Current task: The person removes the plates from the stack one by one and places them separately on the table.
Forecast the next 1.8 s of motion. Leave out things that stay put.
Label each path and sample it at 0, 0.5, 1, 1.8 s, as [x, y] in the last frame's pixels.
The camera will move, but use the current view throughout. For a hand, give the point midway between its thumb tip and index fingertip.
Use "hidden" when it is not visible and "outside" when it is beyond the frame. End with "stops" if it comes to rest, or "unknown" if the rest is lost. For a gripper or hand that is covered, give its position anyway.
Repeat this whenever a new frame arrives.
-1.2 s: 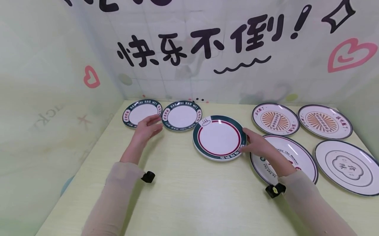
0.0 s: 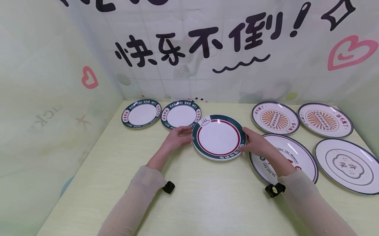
white plate with green rim and red ring: [219, 137] [219, 137] [212, 136] [180, 132]
left hand: [187, 133] [190, 135] [184, 132] [152, 129]

